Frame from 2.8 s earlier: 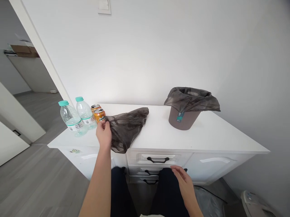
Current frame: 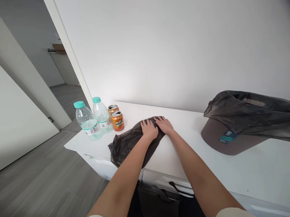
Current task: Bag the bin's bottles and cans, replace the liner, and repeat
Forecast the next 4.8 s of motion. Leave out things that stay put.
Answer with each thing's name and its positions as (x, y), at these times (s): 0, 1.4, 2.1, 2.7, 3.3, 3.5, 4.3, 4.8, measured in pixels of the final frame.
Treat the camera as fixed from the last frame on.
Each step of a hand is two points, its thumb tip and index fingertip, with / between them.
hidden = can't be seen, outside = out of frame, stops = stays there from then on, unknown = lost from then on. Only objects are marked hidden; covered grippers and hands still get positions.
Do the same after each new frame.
folded dark trash bag: (134, 141) (147, 140) (174, 150) (153, 150) (154, 149) (154, 149) (153, 145) (154, 148)
right hand: (157, 122)/(154, 118) (187, 128)/(188, 128) (219, 135)/(222, 131) (152, 134)/(145, 134) (160, 142)/(158, 133) (160, 142)/(159, 133) (155, 164)/(151, 149) (175, 175)/(168, 168)

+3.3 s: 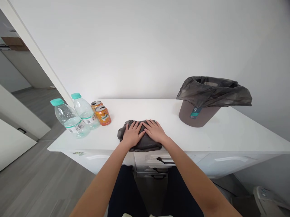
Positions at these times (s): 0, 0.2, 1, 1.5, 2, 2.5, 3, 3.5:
folded dark trash bag: (141, 137) (141, 138) (140, 134) (139, 136) (139, 134) (137, 134) stops
left hand: (144, 132)/(142, 124) (145, 132)/(141, 124) (138, 131)/(135, 124) (136, 156)/(138, 140) (125, 133)/(127, 126) (131, 129)/(133, 123) (139, 137)/(140, 129) (138, 136)/(134, 128)
right hand: (145, 130)/(143, 123) (145, 130)/(143, 123) (140, 146)/(137, 136) (157, 151)/(152, 148) (155, 127)/(157, 128) (149, 125)/(146, 121) (138, 134)/(136, 127) (143, 132)/(142, 125)

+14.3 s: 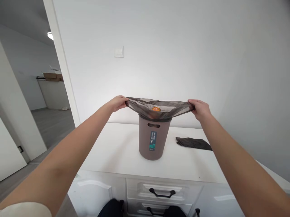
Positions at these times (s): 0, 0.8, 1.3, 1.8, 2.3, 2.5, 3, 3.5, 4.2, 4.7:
dark bin liner: (158, 110) (154, 112) (154, 113) (154, 114) (155, 113) (154, 115) (153, 116) (151, 112) (155, 115) (155, 113)
left hand: (129, 101)/(127, 100) (121, 106)/(119, 106) (123, 122)/(126, 119) (136, 110)/(140, 111) unknown
right hand: (188, 101)/(190, 100) (198, 107)/(199, 108) (195, 123)/(188, 122) (178, 99)/(175, 103) (178, 95)/(176, 102) (182, 98)/(180, 104) (174, 97)/(173, 103) (153, 106)/(155, 112) (160, 108)/(158, 106) (162, 105)/(161, 105)

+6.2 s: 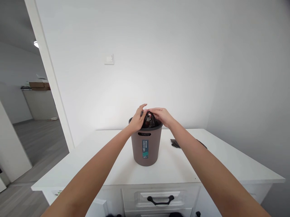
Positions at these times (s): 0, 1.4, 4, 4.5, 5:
dark bin liner: (149, 120) (146, 119) (240, 145) (234, 150) (237, 149)
left hand: (146, 109)/(147, 105) (126, 111)/(128, 120) unknown
right hand: (149, 111)/(147, 111) (164, 112)/(166, 108) (271, 149)/(271, 152) (256, 148)/(264, 150) unknown

